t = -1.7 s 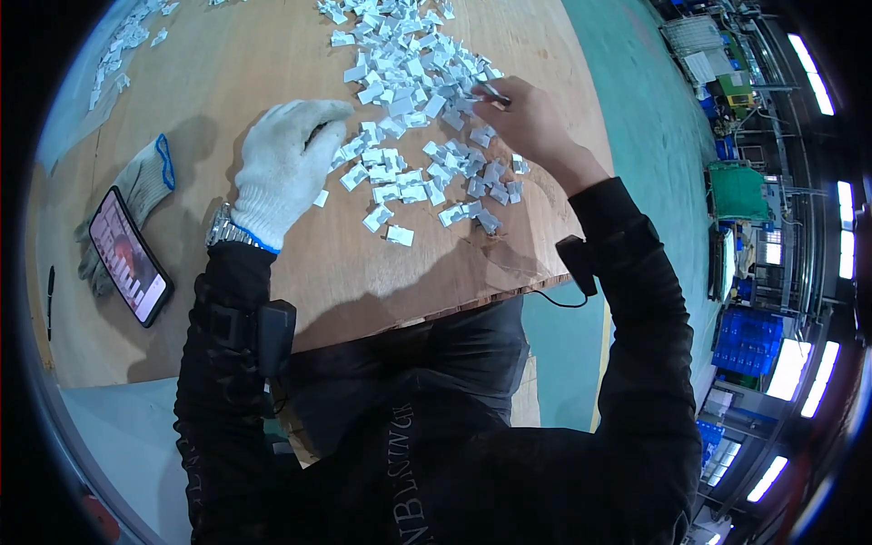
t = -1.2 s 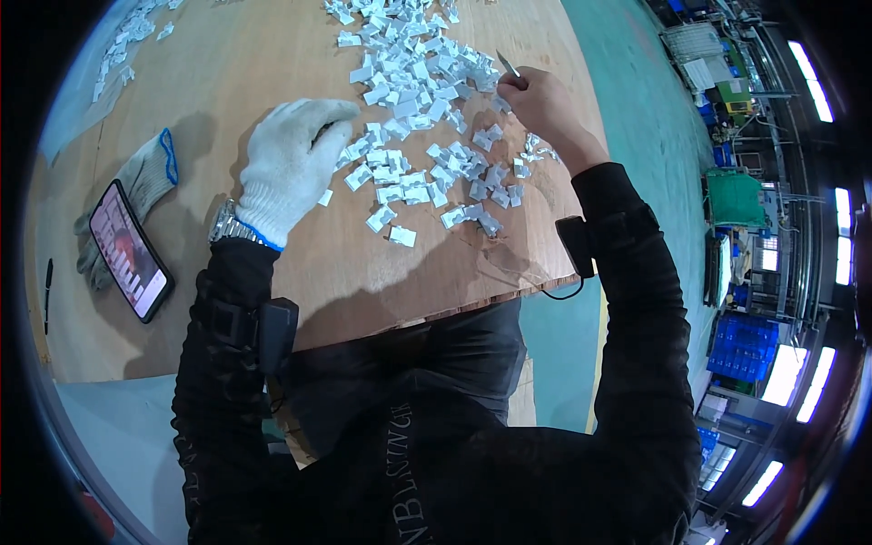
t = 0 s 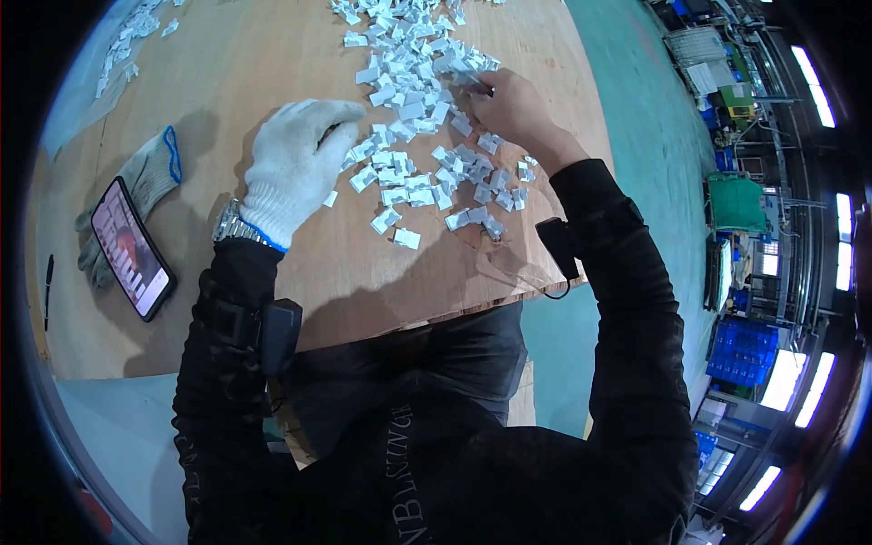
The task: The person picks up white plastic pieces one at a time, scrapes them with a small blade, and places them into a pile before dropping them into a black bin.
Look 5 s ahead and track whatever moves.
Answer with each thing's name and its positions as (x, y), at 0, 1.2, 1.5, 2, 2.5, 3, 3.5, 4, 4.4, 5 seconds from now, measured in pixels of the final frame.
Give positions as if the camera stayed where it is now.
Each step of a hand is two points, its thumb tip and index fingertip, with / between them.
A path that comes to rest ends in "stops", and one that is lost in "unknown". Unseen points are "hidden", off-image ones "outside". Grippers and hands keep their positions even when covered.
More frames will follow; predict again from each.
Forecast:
small metal blade: (477, 84) (461, 91) (488, 79) (489, 79) (489, 76) (546, 85) (443, 75) (424, 76) (432, 73) (551, 103)
right hand: (477, 86)/(479, 78) (454, 114)/(457, 103) (481, 101)/(482, 96) (491, 84)/(490, 76) (484, 86)/(493, 83) (536, 106)/(543, 107) (438, 92)/(442, 72) (420, 85)/(417, 66) (433, 87)/(432, 68) (562, 118)/(555, 111)

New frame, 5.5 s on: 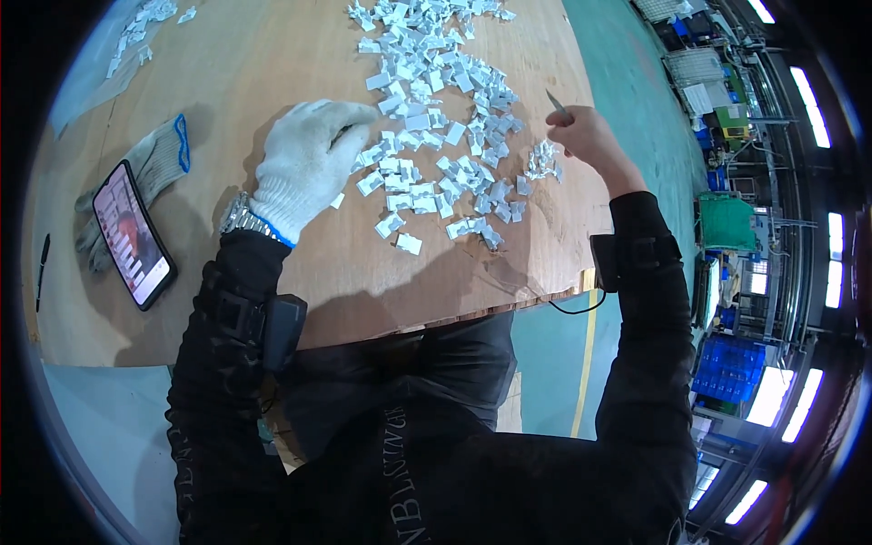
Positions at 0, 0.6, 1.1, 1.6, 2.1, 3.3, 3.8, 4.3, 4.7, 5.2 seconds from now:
small metal blade: (557, 105) (456, 81) (424, 85) (548, 125) (468, 132) (494, 65) (502, 64) (495, 69) (475, 60) (474, 59)
right hand: (552, 132)/(551, 130) (448, 99)/(461, 98) (429, 105)/(429, 91) (544, 141)/(550, 135) (463, 139)/(466, 124) (493, 75)/(495, 64) (492, 72)/(495, 66) (481, 76)/(488, 67) (472, 77)/(472, 58) (473, 79)/(473, 65)

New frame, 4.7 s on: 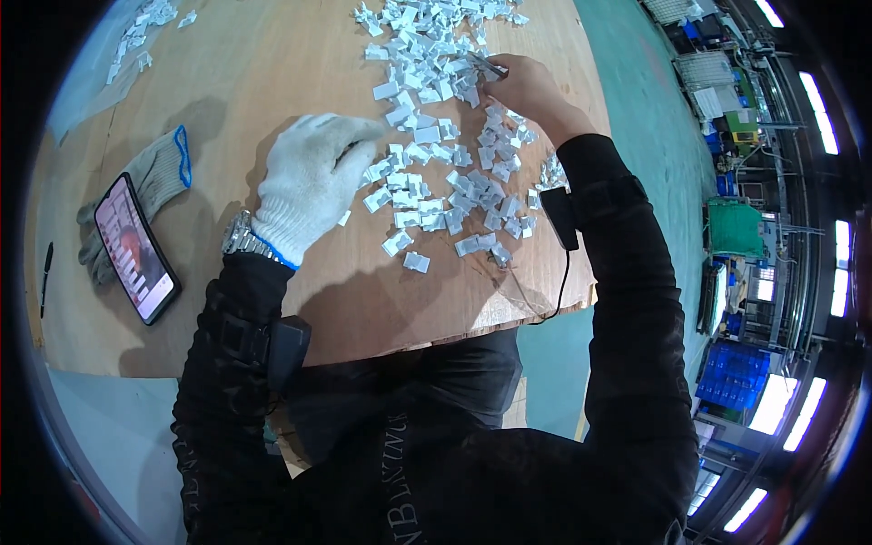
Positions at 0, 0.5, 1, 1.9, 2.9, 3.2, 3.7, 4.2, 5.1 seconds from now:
small metal blade: (489, 67) (488, 66) (490, 53) (474, 49) (478, 48) (528, 40) (580, 138) (487, 73) (492, 65)
right hand: (486, 85)/(486, 64) (486, 87)/(487, 72) (482, 75)/(492, 76) (465, 61)/(496, 74) (481, 74)/(490, 70) (510, 68)/(516, 67) (570, 161)/(572, 159) (485, 97)/(492, 90) (488, 87)/(496, 85)

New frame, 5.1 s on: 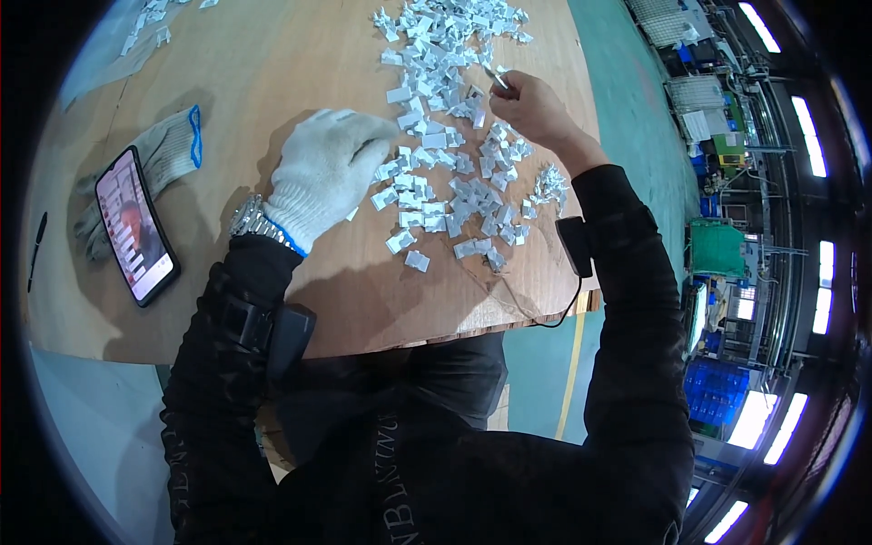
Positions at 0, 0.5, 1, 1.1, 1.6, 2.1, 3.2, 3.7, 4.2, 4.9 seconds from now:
small metal blade: (497, 79) (489, 123) (487, 100) (478, 94) (483, 89) (576, 159) (508, 101) (501, 80) (492, 57) (474, 92)
right hand: (492, 100)/(499, 98) (487, 128)/(493, 123) (473, 120)/(485, 118) (466, 115)/(481, 114) (476, 108)/(491, 120) (570, 178)/(576, 179) (500, 123)/(500, 117) (493, 104)/(498, 101) (476, 73)/(492, 82) (465, 116)/(482, 110)

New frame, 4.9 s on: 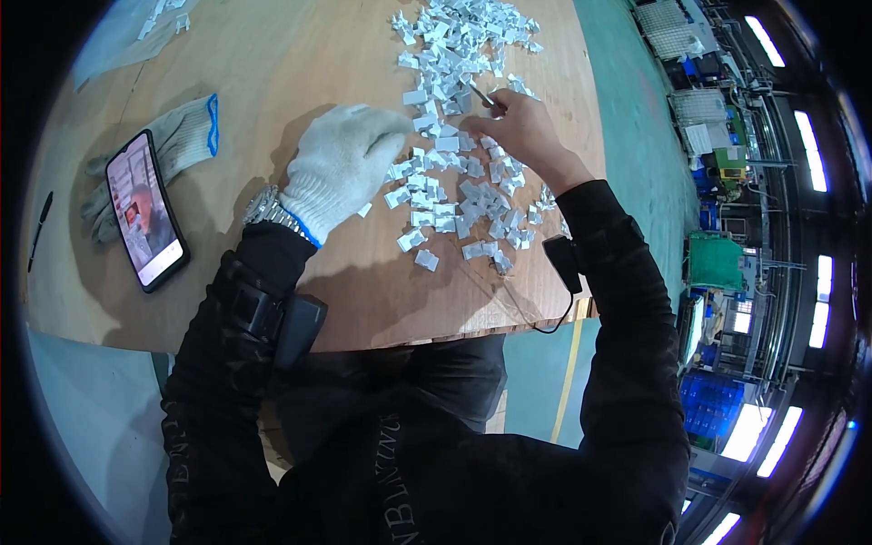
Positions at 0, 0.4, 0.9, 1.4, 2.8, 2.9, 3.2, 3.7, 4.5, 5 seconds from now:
small metal blade: (485, 98) (478, 73) (490, 76) (502, 89) (458, 129) (458, 114) (471, 112) (449, 119) (405, 86) (408, 87)
left hand: (396, 134)/(396, 127) (397, 134)/(398, 127) (397, 125)/(404, 110) (423, 118)/(429, 110) (403, 165)/(405, 154) (421, 172)/(418, 160) (410, 176)/(404, 165) (422, 101)/(432, 93) (388, 79)/(398, 59) (362, 63)/(368, 51)
right hand: (476, 121)/(492, 116) (466, 95)/(479, 90) (476, 86)/(482, 89) (485, 106)/(497, 103) (443, 149)/(453, 153) (446, 135)/(456, 149) (451, 127)/(466, 135) (439, 135)/(445, 128) (396, 108)/(409, 87) (395, 119)/(405, 101)

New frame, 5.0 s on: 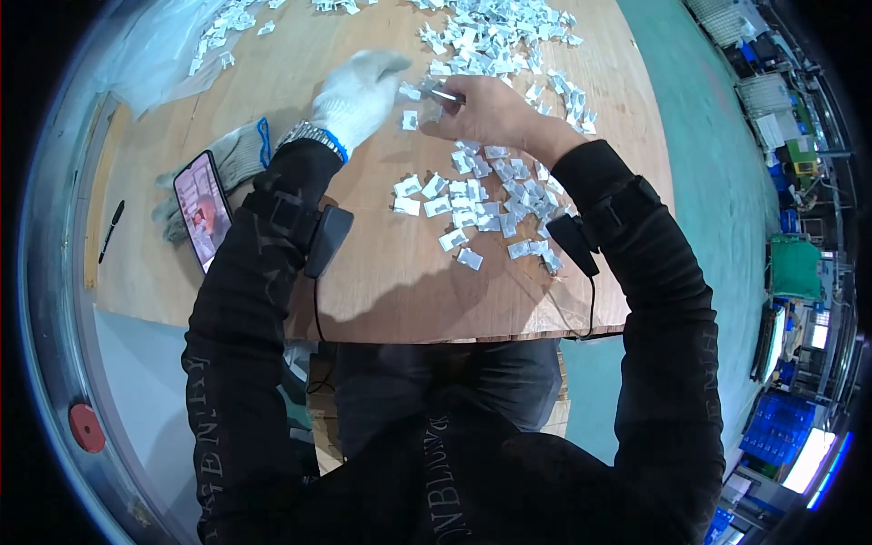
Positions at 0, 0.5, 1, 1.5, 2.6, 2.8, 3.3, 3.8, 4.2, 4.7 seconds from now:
small metal blade: (444, 95) (460, 137) (635, 160) (643, 223) (539, 183) (544, 174) (594, 169) (607, 226) (595, 228) (586, 231)
left hand: (398, 77)/(404, 66) (442, 90)/(449, 76) (440, 87)/(432, 81) (445, 63)/(417, 60) (513, 199)/(516, 180) (507, 195)/(511, 175) (505, 155)/(499, 145) (546, 166)/(553, 162) (530, 167)/(545, 166) (391, 209)/(400, 188)
right hand: (434, 127)/(446, 109) (465, 140)/(455, 121) (621, 156)/(621, 158) (628, 222)/(625, 218) (547, 198)/(546, 183) (551, 192)/(547, 175) (581, 184)/(579, 175) (595, 229)/(593, 222) (583, 234)/(581, 228) (567, 244)/(566, 235)

